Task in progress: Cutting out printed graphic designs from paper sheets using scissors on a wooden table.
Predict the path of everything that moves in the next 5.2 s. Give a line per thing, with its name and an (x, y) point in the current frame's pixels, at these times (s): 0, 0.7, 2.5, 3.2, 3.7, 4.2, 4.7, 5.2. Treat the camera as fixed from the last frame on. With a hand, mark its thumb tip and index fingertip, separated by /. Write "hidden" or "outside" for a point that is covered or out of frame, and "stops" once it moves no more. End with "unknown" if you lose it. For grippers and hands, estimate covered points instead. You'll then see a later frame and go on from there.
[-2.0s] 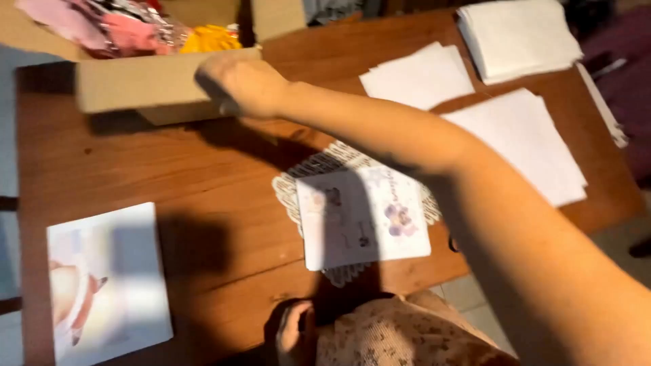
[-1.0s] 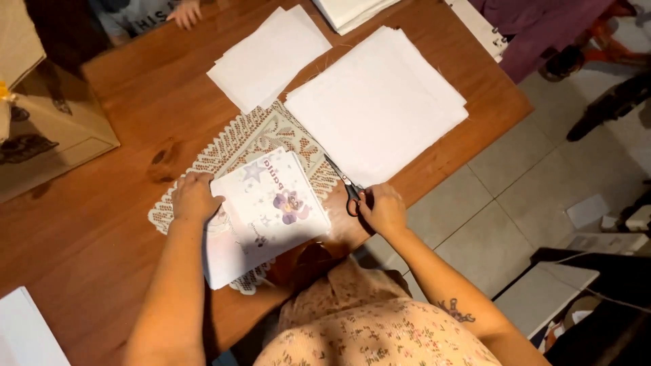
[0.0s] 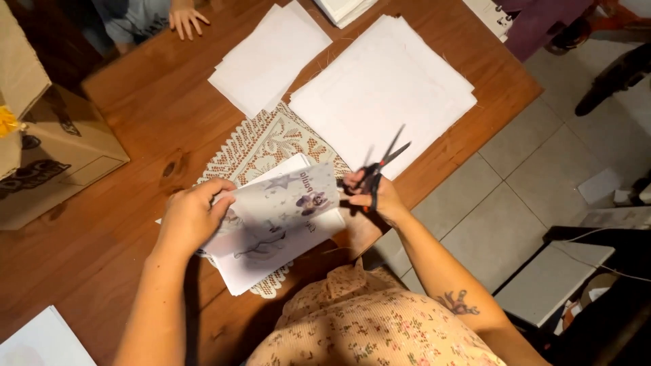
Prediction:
black and red scissors: (378, 168) (419, 139) (423, 145) (357, 202) (346, 199) (345, 197) (345, 196) (343, 188)
printed sheet with purple character and stars: (275, 208) (246, 127) (259, 129) (127, 145) (127, 133) (128, 131) stops
left hand: (230, 201)/(233, 190) (221, 177)/(218, 170) (312, 180)/(334, 196) (231, 198)/(276, 215) (224, 196)/(268, 212) stops
right hand: (344, 197)/(350, 174) (377, 151)/(389, 134) (393, 159)/(403, 138) (348, 238)/(343, 224) (332, 237)/(335, 216) (331, 234)/(334, 213) (330, 233)/(334, 212) (330, 226)/(335, 210)

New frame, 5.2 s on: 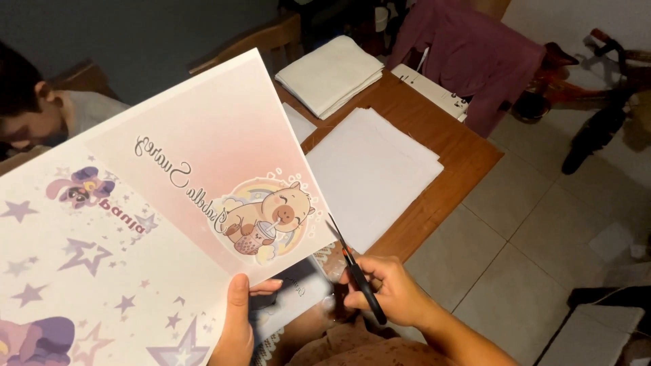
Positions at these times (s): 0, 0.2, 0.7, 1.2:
black and red scissors: (350, 262) (351, 254) (355, 244) (348, 232)
right hand: (342, 301)/(343, 284) (343, 293)/(347, 282) (346, 281)/(357, 279) (334, 260)/(348, 260)

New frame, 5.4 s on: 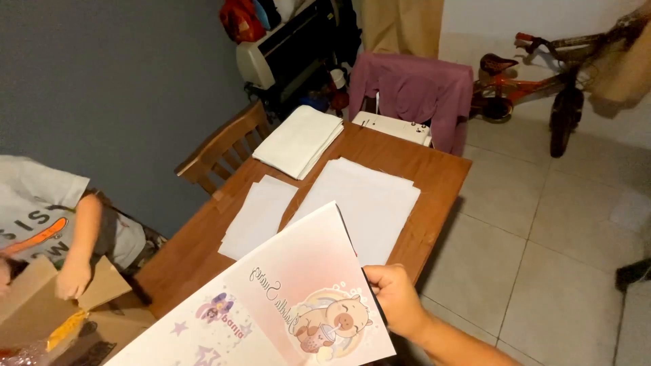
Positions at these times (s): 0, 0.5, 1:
black and red scissors: (370, 285) (415, 252) (519, 359)
right hand: (343, 293)/(358, 299) (390, 307)/(391, 298) outside

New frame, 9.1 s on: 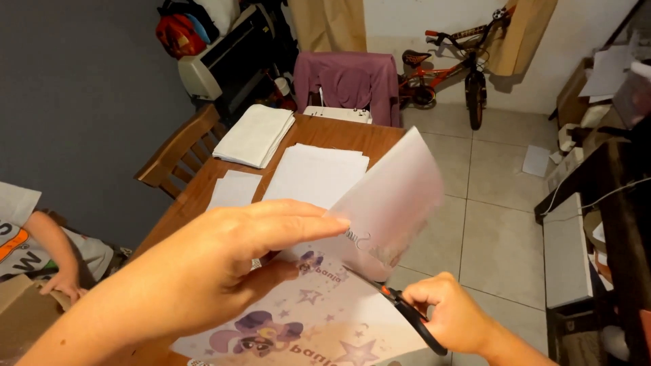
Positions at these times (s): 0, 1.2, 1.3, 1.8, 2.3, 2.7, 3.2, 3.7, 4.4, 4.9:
black and red scissors: (393, 297) (387, 290) (388, 290) (384, 290) (374, 286) (368, 286) (409, 280) (408, 289) (406, 287) (411, 285)
printed sheet with purple character and stars: (310, 305) (322, 310) (323, 310) (332, 319) (336, 323) (327, 322) (334, 313) (358, 314) (360, 316) (364, 313)
pink capybara paper cutout: hidden hidden hidden hidden hidden hidden (286, 238) (255, 315) outside outside
left hand: (293, 268)/(348, 223) (308, 273)/(361, 236) (308, 273)/(363, 235) (313, 281)/(369, 249) (312, 281)/(348, 241) (307, 280)/(334, 238) (286, 294)/(272, 256) (254, 362)/(244, 345) outside outside
right hand: (399, 318)/(418, 323) (400, 310)/(415, 318) (401, 311)/(417, 318) (397, 309)/(413, 317) (390, 306)/(408, 310) (397, 303)/(401, 305) (384, 305)/(393, 304) (391, 309)/(406, 314) (391, 307)/(404, 313) (395, 305)/(408, 313)

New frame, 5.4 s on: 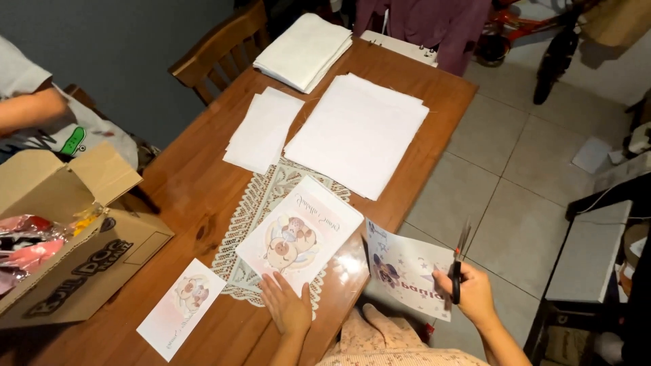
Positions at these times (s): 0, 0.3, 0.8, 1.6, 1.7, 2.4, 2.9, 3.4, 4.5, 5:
black and red scissors: (459, 261) (460, 270) (406, 229) (372, 232) (369, 234) (335, 257) (346, 257) stops
printed sheet with purple character and stars: (409, 271) (407, 274) (351, 244) (331, 252) stops
stack of printed sheets: (300, 238) (299, 232) (286, 233) stops
small wrapped candy: hidden hidden hidden (35, 177) (45, 173) (232, 224) (366, 261) (393, 267) (398, 282) (403, 288)
left hand: (306, 283)/(272, 272) (294, 261)/(262, 252) outside/(27, 208) (15, 181)/(6, 184) (28, 183)/(14, 183) (224, 236)/(225, 233) (365, 272)/(355, 262) (388, 275)/(386, 271) (392, 285)/(399, 283) (395, 281)/(395, 281)
right hand: (435, 274)/(445, 285) (437, 275)/(448, 280) (382, 243)/(383, 235) (380, 249)/(385, 242) (381, 249)/(385, 233) (346, 264)/(347, 258) (375, 270)/(381, 262) (400, 280)/(408, 274) (402, 289)/(401, 279) (415, 285)/(416, 287)

